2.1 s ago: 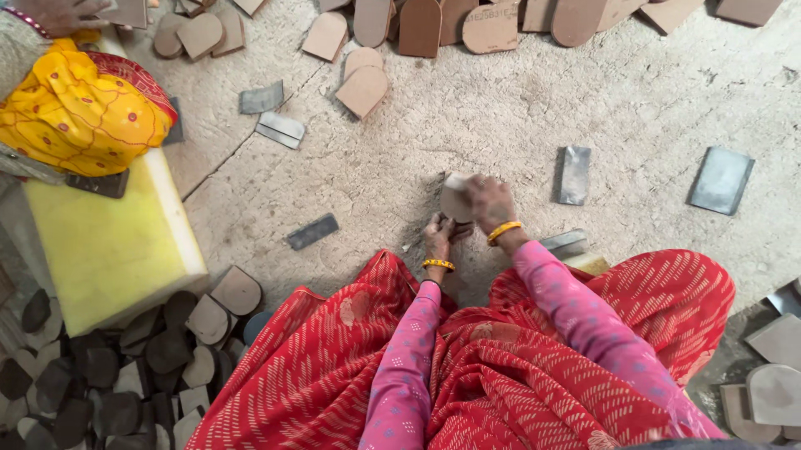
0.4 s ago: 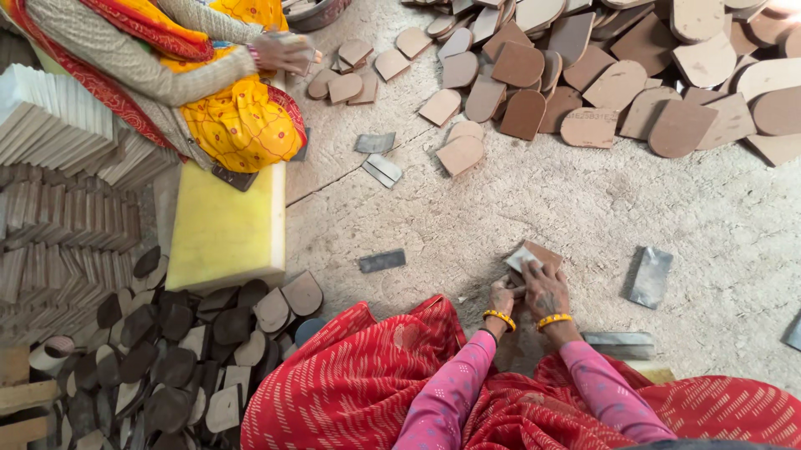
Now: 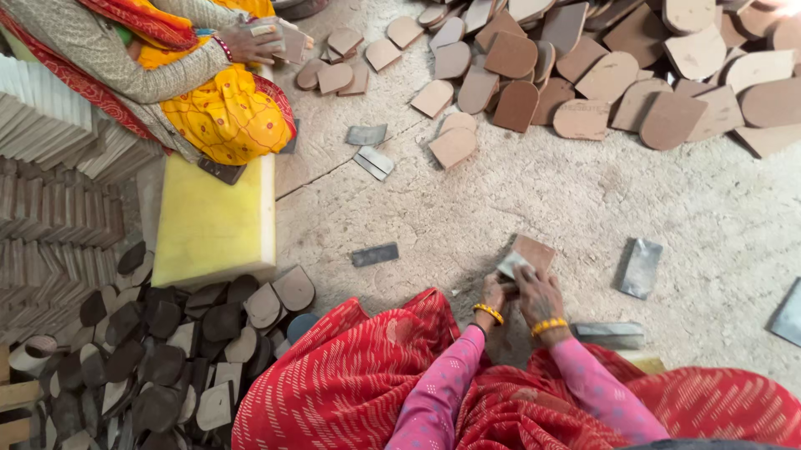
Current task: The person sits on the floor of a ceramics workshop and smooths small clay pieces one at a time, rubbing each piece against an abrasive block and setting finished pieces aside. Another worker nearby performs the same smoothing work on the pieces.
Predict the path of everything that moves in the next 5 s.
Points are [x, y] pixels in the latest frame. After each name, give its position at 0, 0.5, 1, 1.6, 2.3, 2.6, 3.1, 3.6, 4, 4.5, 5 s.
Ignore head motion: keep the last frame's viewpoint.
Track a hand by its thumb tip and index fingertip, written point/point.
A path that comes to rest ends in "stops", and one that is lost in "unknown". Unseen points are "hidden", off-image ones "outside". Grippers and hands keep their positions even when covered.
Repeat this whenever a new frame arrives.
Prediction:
grey sandpaper piece: [513, 265] [515, 266] [514, 262] [519, 253] [516, 229] [528, 243] [531, 242] [542, 249] [542, 264] [547, 252] [538, 247]
left hand: [524, 273]/[524, 262] [529, 274]/[528, 263] [530, 271]/[528, 265] [525, 273]/[525, 266] [524, 271]/[521, 266] [527, 273]/[524, 266] [527, 273]/[526, 262] [527, 284]/[525, 276] stops
right hand: [523, 277]/[515, 252] [525, 276]/[514, 251] [522, 276]/[512, 248] [523, 271]/[516, 247] [523, 252]/[516, 234] [537, 262]/[526, 240] [536, 260]/[530, 239] [548, 270]/[542, 246] [549, 284]/[541, 259] [549, 271]/[541, 251] [540, 269]/[531, 244]

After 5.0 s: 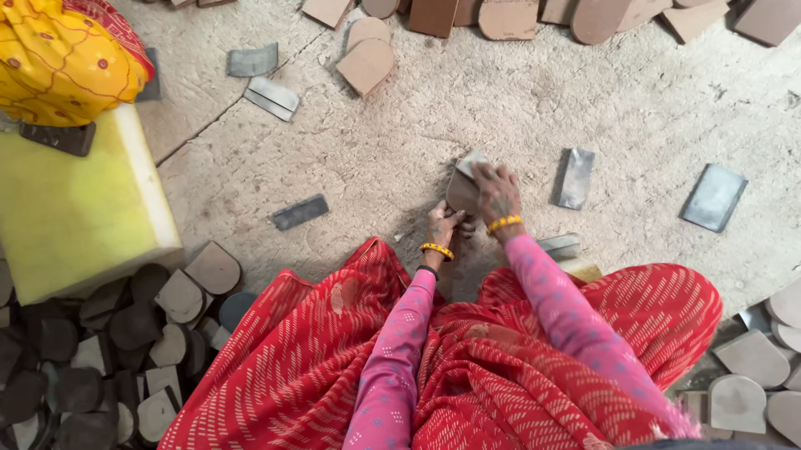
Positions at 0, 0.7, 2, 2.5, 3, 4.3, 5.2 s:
grey sandpaper piece: [472, 165] [463, 183] [488, 165] [487, 166] [450, 165] [475, 162] [521, 176]
left hand: [466, 207]/[466, 200] [467, 205]/[463, 198] [466, 203]/[462, 198] [465, 204]/[463, 198] [463, 200]/[463, 198] [461, 206]/[461, 198] [450, 192]/[447, 164]
right hand: [476, 188]/[464, 163] [471, 203]/[461, 174] [491, 181]/[489, 168] [487, 187]/[487, 168] [454, 189]/[450, 162] [483, 183]/[471, 161] [530, 163]/[539, 158]

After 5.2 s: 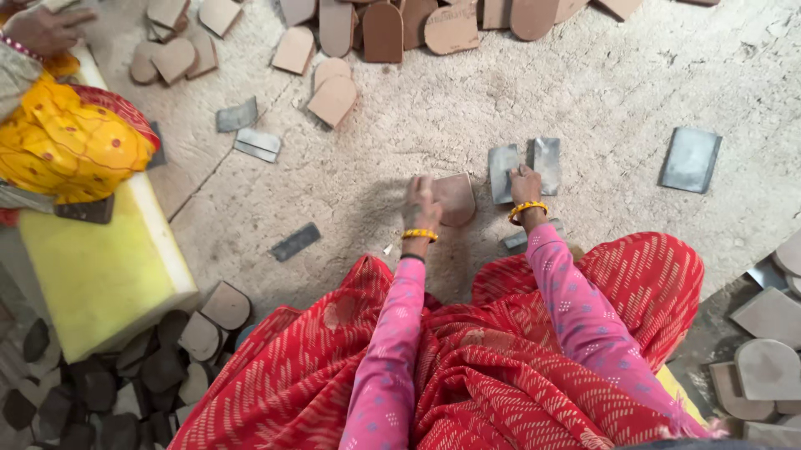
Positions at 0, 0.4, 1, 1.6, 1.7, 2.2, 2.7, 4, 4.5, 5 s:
brown arch-shaped clay tile: [453, 200] [453, 214] [438, 191] [442, 193] [438, 197] [436, 195] [438, 199] [445, 191] stops
grey sandpaper piece: [503, 172] [497, 168] [433, 195] [435, 201] [433, 189] [435, 175] [439, 174] [453, 200] [458, 194] [463, 193]
left hand: [439, 200]/[431, 175] [460, 205]/[445, 181] [438, 201]/[431, 190] [441, 204]/[437, 196] [439, 203]/[432, 197] [441, 205]/[435, 200] [441, 207]/[434, 201] [446, 204]/[438, 196] stops
right hand: [508, 158]/[517, 152] [501, 154]/[510, 151] [441, 216]/[427, 191] [442, 217]/[427, 189] [441, 208]/[427, 178] [444, 197]/[432, 170] [448, 191]/[434, 171] [462, 213]/[448, 192] [469, 210]/[456, 188] [469, 205]/[459, 183]

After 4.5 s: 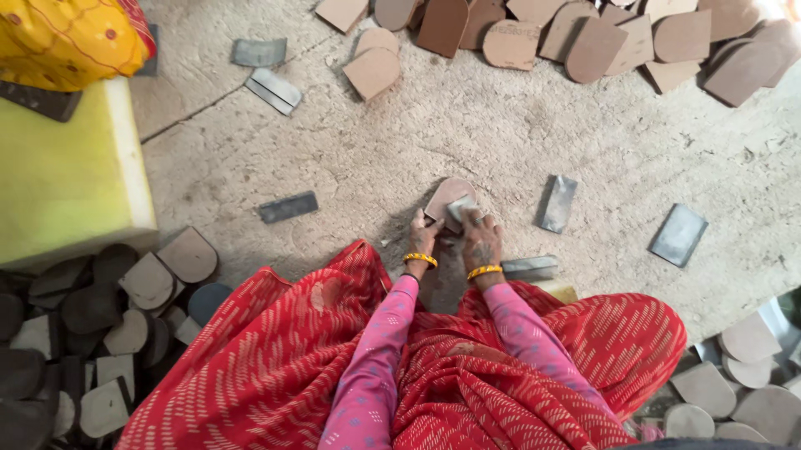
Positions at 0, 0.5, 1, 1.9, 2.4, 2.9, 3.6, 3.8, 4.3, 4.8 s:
brown arch-shaped clay tile: [449, 200] [450, 201] [450, 201] [450, 202] [445, 206] [446, 199] [454, 215] [442, 216] [441, 211] [434, 214]
grey sandpaper piece: [462, 207] [467, 208] [468, 200] [448, 205] [453, 195] [476, 192] [468, 206] [446, 208] [438, 220] [444, 204]
right hand: [468, 226]/[462, 201] [471, 221]/[467, 197] [469, 215]/[465, 191] [451, 220]/[437, 191] [453, 223]/[448, 190] [475, 217]/[471, 192] [470, 212]/[470, 176] [454, 232]/[452, 193] [460, 229]/[444, 199] [456, 228]/[444, 191]

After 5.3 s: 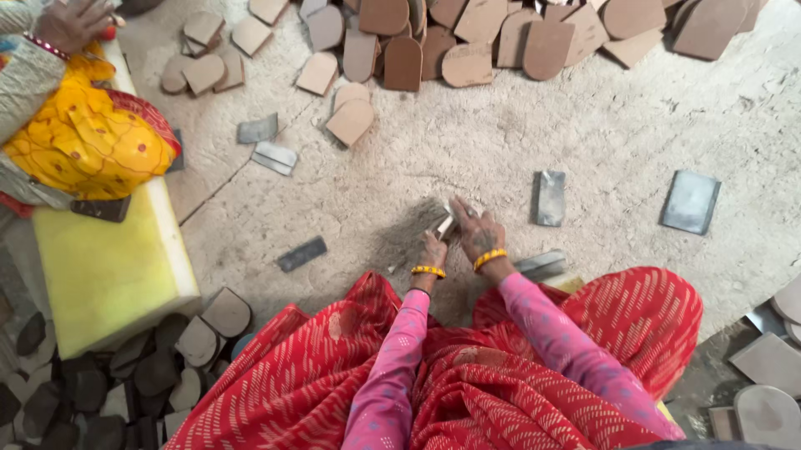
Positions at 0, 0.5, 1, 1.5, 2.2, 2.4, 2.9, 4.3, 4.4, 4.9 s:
brown arch-shaped clay tile: [446, 226] [443, 226] [439, 235] [441, 241] [431, 251] [429, 251] [430, 252] [431, 225] stops
grey sandpaper piece: [451, 207] [434, 235] [434, 233] [445, 219] [436, 230] [428, 245] [427, 242] [439, 208] [430, 224] [432, 229]
left hand: [450, 233]/[444, 219] [451, 228]/[448, 219] [450, 234]/[445, 226] [446, 257]/[443, 225] [431, 258]/[432, 237] [436, 251]/[434, 247] [439, 258]/[439, 242] [434, 224]/[436, 212] [443, 230]/[442, 217] [441, 235]/[439, 223]
right hand: [461, 235]/[445, 206] [460, 239]/[441, 211] [453, 241]/[433, 211] [449, 225]/[435, 198] [446, 245]/[427, 213] [452, 263]/[434, 224] [445, 256]/[434, 222] [445, 230]/[445, 200] [450, 235]/[441, 201] [454, 236]/[442, 205]

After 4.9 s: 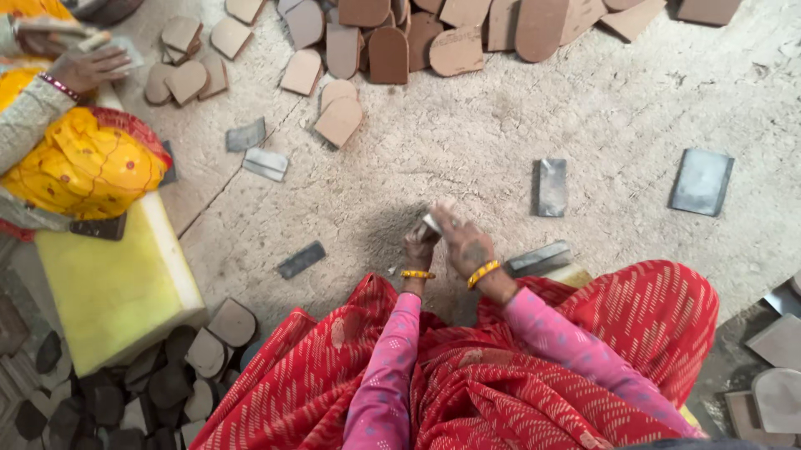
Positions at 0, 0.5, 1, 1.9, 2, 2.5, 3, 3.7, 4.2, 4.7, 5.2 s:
brown arch-shaped clay tile: [433, 222] [453, 218] [459, 214] [440, 231] [439, 226] [431, 223] [435, 221] [426, 228] [428, 233] [430, 232] [436, 223]
grey sandpaper piece: [432, 222] [456, 199] [463, 198] [453, 204] [454, 200] [436, 217] [426, 232] [423, 232] [421, 232] [427, 233] [429, 231]
left hand: [442, 227]/[439, 215] [453, 214]/[450, 211] [454, 209]/[453, 204] [435, 233]/[438, 217] [441, 232]/[440, 217] [438, 221]/[436, 216] [435, 227]/[433, 227] [420, 239]/[422, 216] [439, 225]/[436, 220] stops
right hand: [455, 228]/[440, 197] [462, 217]/[460, 186] [463, 216]/[458, 180] [454, 223]/[452, 187] [452, 217]/[454, 180] [450, 238]/[443, 201] [449, 241]/[431, 209] [446, 225]/[430, 197] [442, 249]/[427, 211] [447, 247]/[435, 211] [450, 241]/[435, 206]

